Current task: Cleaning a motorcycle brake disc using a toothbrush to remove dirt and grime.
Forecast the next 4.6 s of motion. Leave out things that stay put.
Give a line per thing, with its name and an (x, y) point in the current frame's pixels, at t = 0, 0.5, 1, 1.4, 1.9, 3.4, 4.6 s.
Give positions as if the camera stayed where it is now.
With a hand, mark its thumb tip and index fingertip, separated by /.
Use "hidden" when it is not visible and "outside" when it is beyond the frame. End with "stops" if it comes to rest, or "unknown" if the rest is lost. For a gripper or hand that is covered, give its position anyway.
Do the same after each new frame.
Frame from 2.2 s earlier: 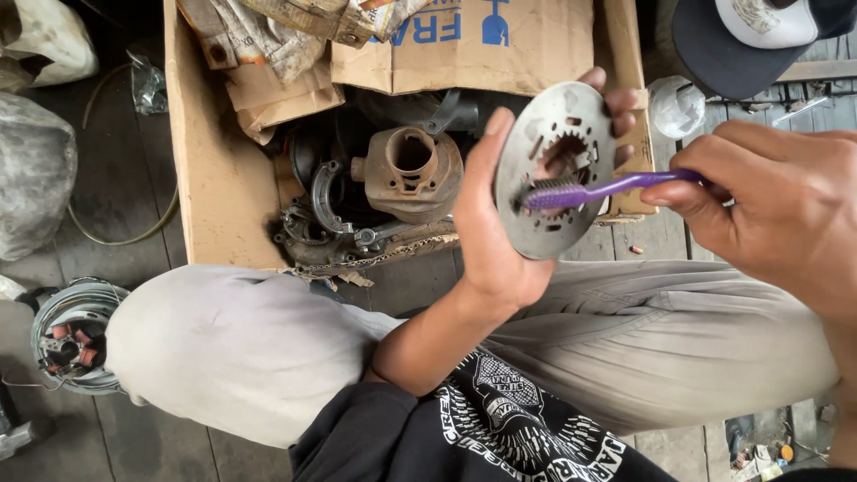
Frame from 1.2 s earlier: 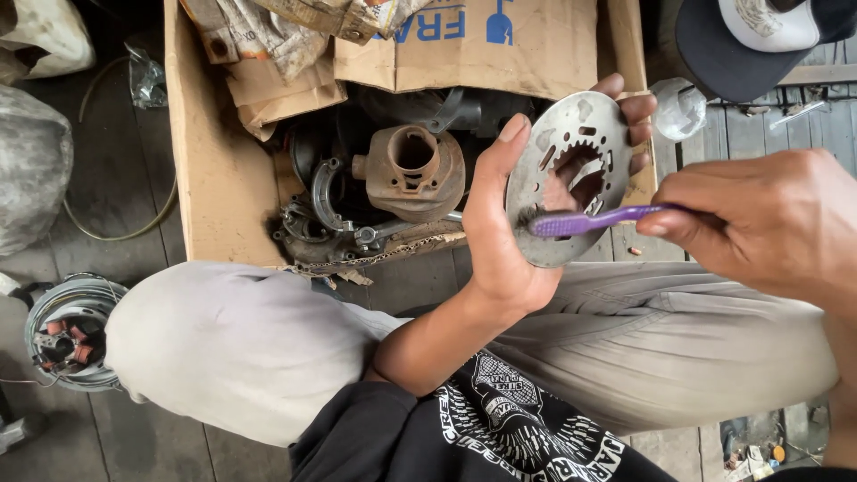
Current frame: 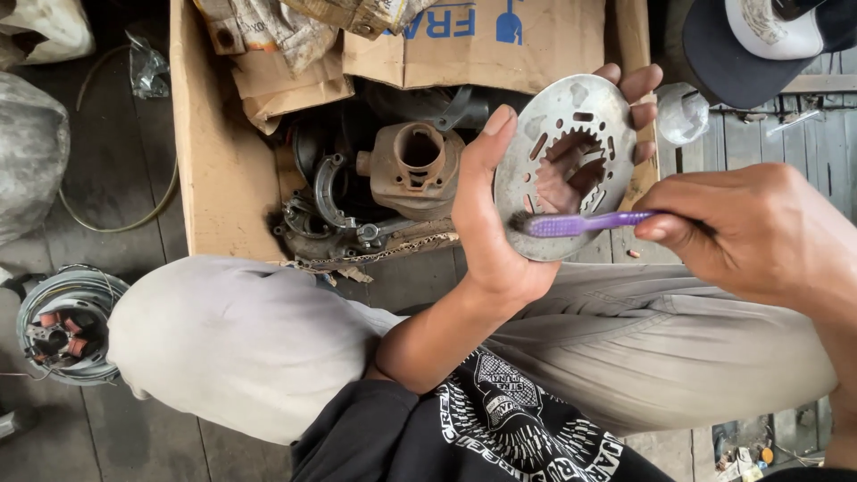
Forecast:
round slotted metal disc: (565, 167) (513, 166) (470, 217) (491, 193) (501, 213) (480, 206) (489, 189)
purple toothbrush: (609, 221) (623, 216) (586, 261) (602, 223) (588, 264) (600, 210) (603, 228)
left hand: (502, 118)/(603, 76) (498, 186)/(447, 126) (460, 275)/(404, 133) (381, 232)/(447, 75) (417, 213)/(468, 105) (412, 246)/(455, 33) (394, 184)/(469, 19)
right hand: (648, 208)/(660, 215) (656, 217)/(678, 226) (627, 241)/(652, 259) (631, 223)/(657, 234) (637, 252)/(643, 264) (630, 222)/(661, 251) (627, 242)/(652, 246)

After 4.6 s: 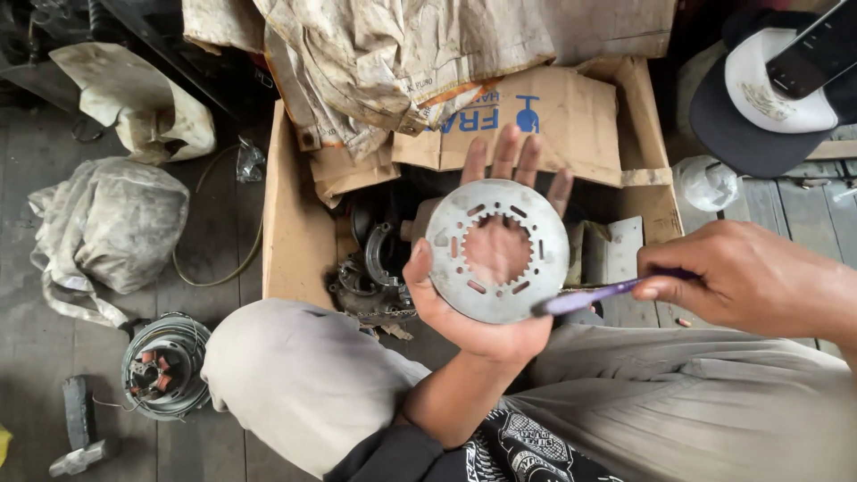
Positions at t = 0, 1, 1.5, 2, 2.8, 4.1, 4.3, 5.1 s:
round slotted metal disc: (497, 250) (512, 266) (520, 266) (519, 263) (518, 272) (550, 285) (532, 286) (508, 278)
purple toothbrush: (616, 289) (629, 267) (638, 295) (655, 278) (674, 291) (669, 287) (643, 284) (635, 273)
left hand: (425, 245)/(481, 138) (451, 264)/(508, 147) (471, 270)/(534, 153) (468, 265)/(533, 154) (468, 285)/(525, 180) (497, 241)/(520, 127) (489, 276)/(510, 132) (466, 306)/(491, 158)
right hand: (637, 301)/(664, 306) (668, 275)/(685, 296) (683, 290)/(698, 316) (696, 294)/(710, 311) (711, 295)/(729, 319) (700, 293)/(724, 325) (670, 293)/(702, 336) (657, 274)/(678, 269)

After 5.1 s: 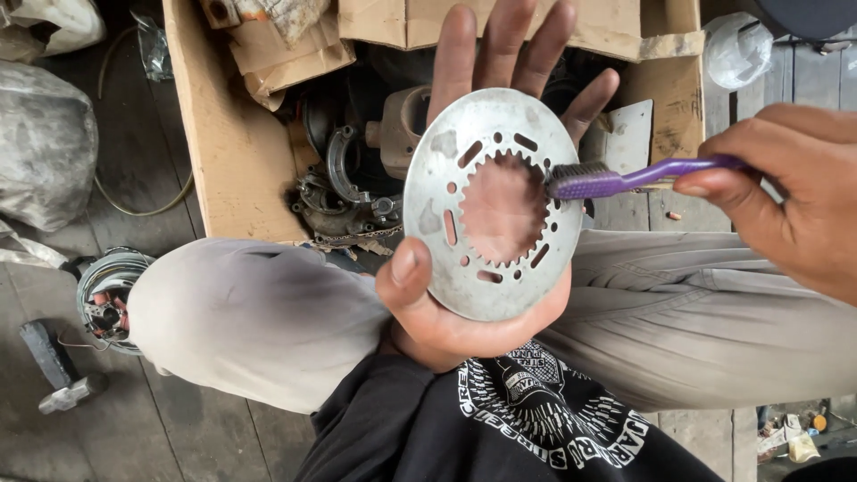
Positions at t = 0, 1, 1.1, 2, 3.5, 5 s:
round slotted metal disc: (494, 205) (543, 196) (534, 198) (462, 187) (447, 189) (468, 190)
purple toothbrush: (649, 174) (686, 148) (664, 145) (617, 148) (609, 204) (628, 186)
left hand: (432, 263)/(465, 12) (469, 211)/(546, 85) (453, 220)/outside (360, 221)/(411, 18) (335, 195)/(413, 12) (380, 216)/(439, 8)
right hand: (679, 175)/(705, 166) (707, 157)/(707, 188) (681, 160)/(701, 198) (650, 192)/(674, 204) (650, 207)/(682, 216) (660, 212)/(689, 235)

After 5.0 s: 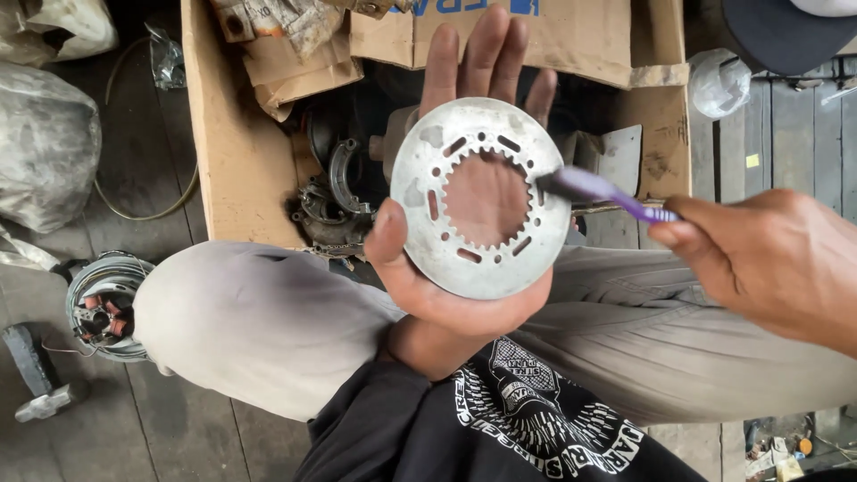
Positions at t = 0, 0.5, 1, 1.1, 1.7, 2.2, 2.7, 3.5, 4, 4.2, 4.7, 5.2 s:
round slotted metal disc: (482, 198) (460, 200) (461, 194) (464, 195) (558, 191) (571, 181) (532, 159) (460, 175) (458, 188) (467, 186) (455, 187) (466, 185)
purple toothbrush: (627, 202) (600, 219) (601, 186) (599, 174) (610, 159) (609, 199) (590, 234) (586, 236) (611, 179) (600, 238) (580, 248) (614, 171)
left hand: (401, 219)/(458, 26) (399, 240)/(428, 32) (383, 229)/(410, 28) (389, 228)/(424, 30) (518, 181)/(564, 65) (549, 132)/(615, 50) (470, 89)/(584, 16) (368, 187)/(405, 34) (359, 203)/(392, 42) (371, 193)/(407, 36) (360, 193)/(398, 41) (364, 191)/(409, 30)
right hand: (657, 227)/(684, 250) (634, 241)/(661, 254) (639, 206)/(679, 224) (636, 193)/(680, 216) (643, 186)/(668, 220) (643, 205)/(651, 180) (629, 231)/(661, 223) (626, 237)/(656, 236) (648, 209)/(688, 233) (638, 239)/(662, 233) (632, 243)/(656, 248) (651, 206)/(683, 222)

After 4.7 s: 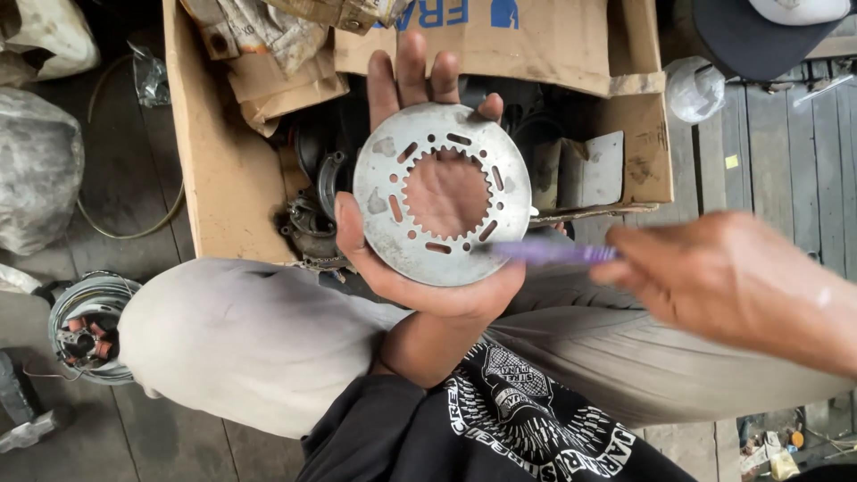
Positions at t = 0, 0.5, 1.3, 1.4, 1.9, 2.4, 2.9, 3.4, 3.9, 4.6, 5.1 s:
round slotted metal disc: (443, 194) (454, 192) (498, 175) (506, 182) (519, 203) (476, 173) (463, 180) (477, 205) (463, 167) (441, 134) (429, 134)
purple toothbrush: (569, 253) (600, 177) (603, 187) (613, 182) (637, 153) (594, 107) (569, 117) (542, 125) (523, 114) (511, 160) (478, 206)
left hand: (349, 200)/(385, 52) (352, 199)/(396, 41) (409, 133)/(511, 19) (417, 145)/(517, 20) (431, 199)/(509, 40) (370, 168)/(480, 33) (346, 162)/(484, 1) (345, 185)/outside (279, 102)/outside (345, 61)/outside (331, 56)/outside
right hand: (619, 248)/(643, 252) (637, 211)/(668, 226) (641, 204)/(661, 220) (629, 210)/(647, 225) (614, 223)/(626, 233) (578, 184)/(587, 191) (580, 180)/(598, 187) (605, 175)/(608, 191) (598, 162)/(596, 180) (570, 186)/(552, 173) (535, 215)/(551, 219)

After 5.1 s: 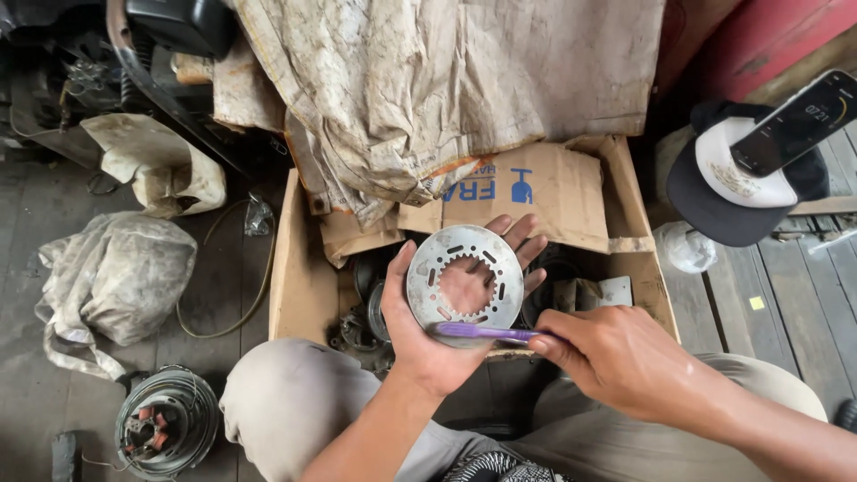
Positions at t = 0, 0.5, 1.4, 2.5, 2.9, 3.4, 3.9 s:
round slotted metal disc: (465, 285) (452, 289) (447, 285) (455, 289) stops
purple toothbrush: (498, 333) (520, 322) (539, 262) (521, 302) (506, 329) (537, 271) (508, 330)
left hand: (411, 241)/(507, 214) (397, 249)/(490, 211) (392, 247)/(484, 205) (400, 250)/(489, 210) (402, 251)/(497, 213) stops
right hand: (540, 343)/(554, 347) (560, 329)/(576, 332) (575, 290)/(591, 291) (565, 317)/(586, 323) (556, 337)/(580, 342) (577, 297)/(602, 307) (556, 337)/(583, 348)

